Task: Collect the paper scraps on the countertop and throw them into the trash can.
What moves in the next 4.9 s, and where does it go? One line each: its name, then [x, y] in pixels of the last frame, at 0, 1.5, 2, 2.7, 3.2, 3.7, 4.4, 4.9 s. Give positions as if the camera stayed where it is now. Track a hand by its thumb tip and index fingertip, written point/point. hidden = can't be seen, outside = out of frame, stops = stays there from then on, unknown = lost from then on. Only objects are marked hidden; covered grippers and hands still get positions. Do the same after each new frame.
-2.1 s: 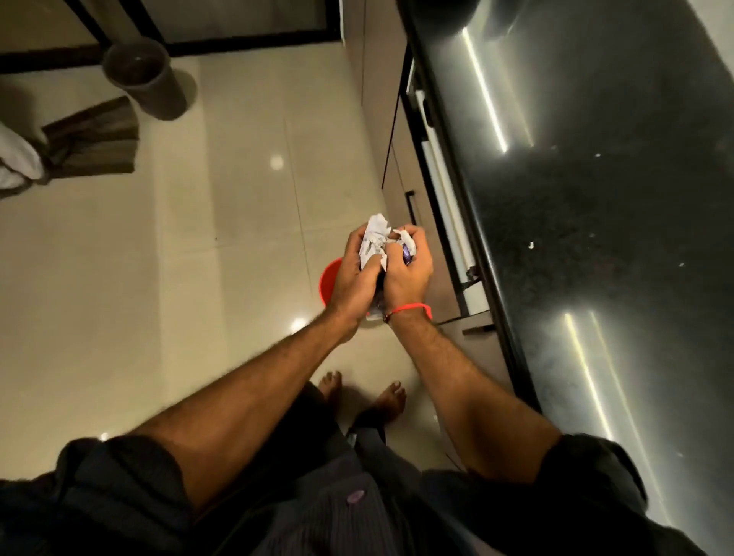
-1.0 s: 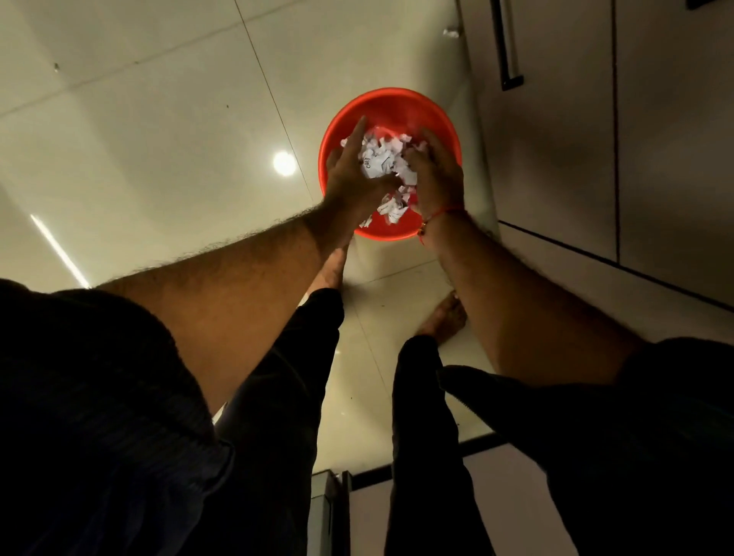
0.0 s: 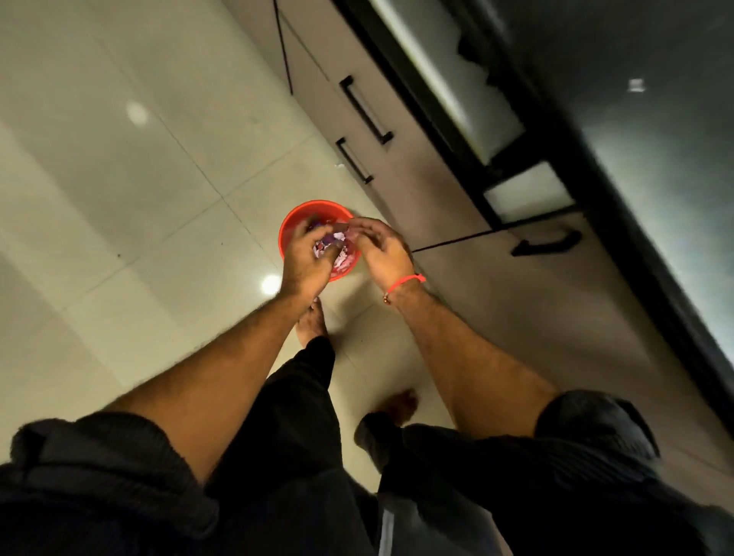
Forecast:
left hand: [345, 249]/[346, 231] outside outside outside outside outside outside outside
right hand: [357, 240]/[350, 228] outside outside outside outside outside outside outside

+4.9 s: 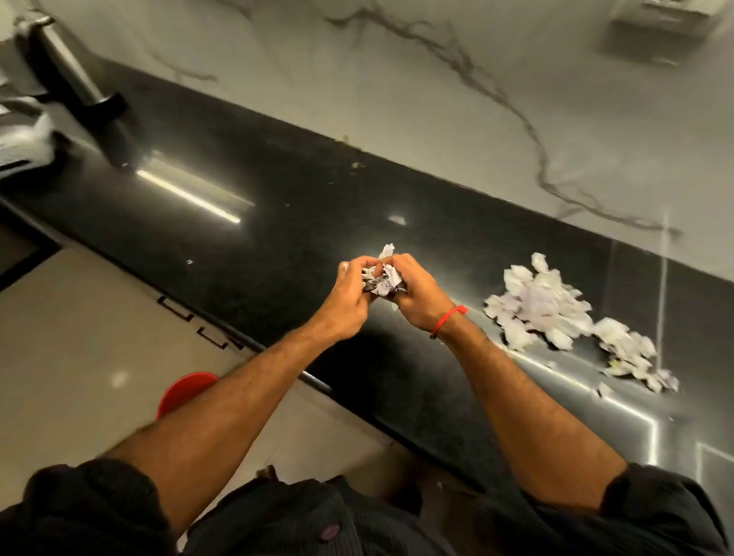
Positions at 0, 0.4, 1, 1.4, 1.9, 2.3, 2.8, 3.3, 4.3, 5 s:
bunch of white paper scraps: [383, 276] [172, 307] [152, 396] [196, 403] [200, 408] [200, 408] [200, 408] hidden hidden hidden
left hand: [370, 292]/[373, 265] [148, 333]/[149, 304] [143, 412]/[144, 397] [242, 494]/[232, 473] [234, 493]/[222, 476] [140, 412]/[131, 391] [159, 325]/[153, 296] [389, 330]/[398, 283] [502, 373]/[512, 366] [492, 348]/[510, 331]
right hand: [382, 294]/[378, 276] [174, 321]/[154, 307] [153, 403]/[148, 393] [189, 413]/[179, 405] [180, 403]/[180, 393] [142, 403]/[137, 397] [159, 328]/[152, 314] [419, 321]/[421, 300] [583, 429]/[577, 417] [513, 384]/[511, 371]

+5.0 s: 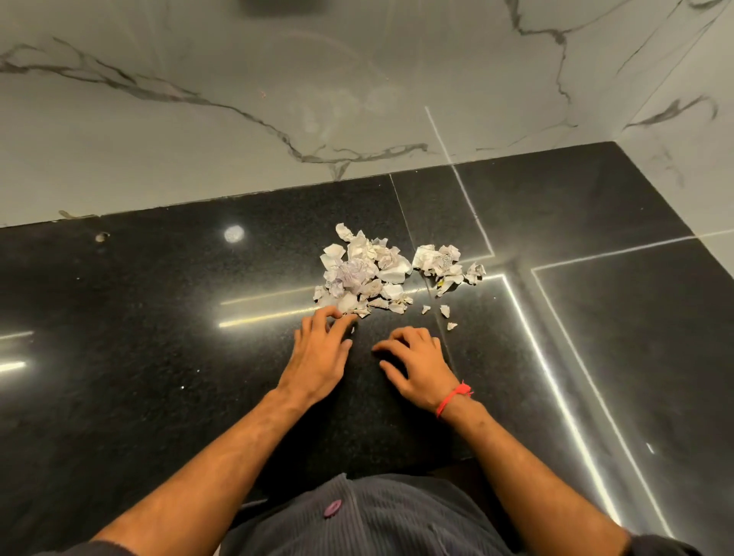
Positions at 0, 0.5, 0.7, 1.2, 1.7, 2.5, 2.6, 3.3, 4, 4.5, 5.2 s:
large bunch of white paper scraps: [361, 272] [367, 275] [377, 275] [369, 262] [235, 299] outside outside outside outside outside hidden
left hand: [348, 342]/[354, 316] [372, 323]/[338, 246] [387, 312]/[358, 250] [380, 266]/[376, 248] [222, 314]/[220, 295] outside outside outside outside outside [227, 353]/[231, 333]
right hand: [381, 364]/[375, 350] [412, 320]/[436, 251] [377, 314]/[385, 252] [381, 248]/[373, 243] [221, 296]/[209, 292] outside outside outside outside outside [288, 308]/[277, 333]

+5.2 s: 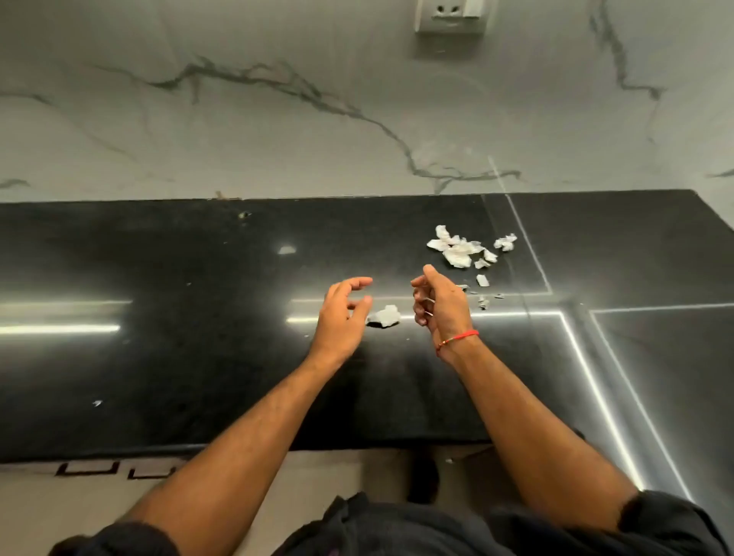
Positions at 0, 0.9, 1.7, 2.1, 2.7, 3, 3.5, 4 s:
small bunch of white paper scraps: [461, 251] [461, 251] [457, 284] [457, 298] [445, 301] [435, 303] [378, 309] [109, 448]
left hand: [368, 300]/[372, 285] [456, 298]/[436, 265] [453, 272]/[450, 253] [468, 318]/[439, 264] [452, 329]/[437, 272] [427, 310]/[430, 297] [362, 326]/[362, 315] [89, 483]/[81, 469]
right hand: [424, 269]/[414, 288] [509, 250]/[516, 237] [465, 275]/[456, 255] [481, 298]/[487, 262] [456, 328]/[444, 276] [454, 305]/[441, 294] [383, 323]/[378, 314] [115, 467]/[91, 473]

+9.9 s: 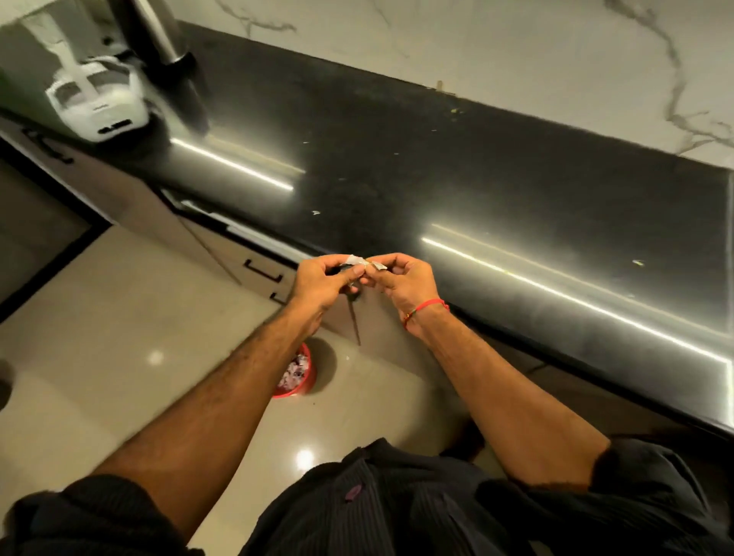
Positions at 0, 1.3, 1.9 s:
few small white paper scraps: [364, 264] [269, 363] hidden
left hand: [352, 274]/[352, 265] [270, 373]/[265, 359] [264, 369]/[260, 360]
right hand: [359, 275]/[360, 269] [280, 366]/[270, 360] [274, 366]/[273, 360]

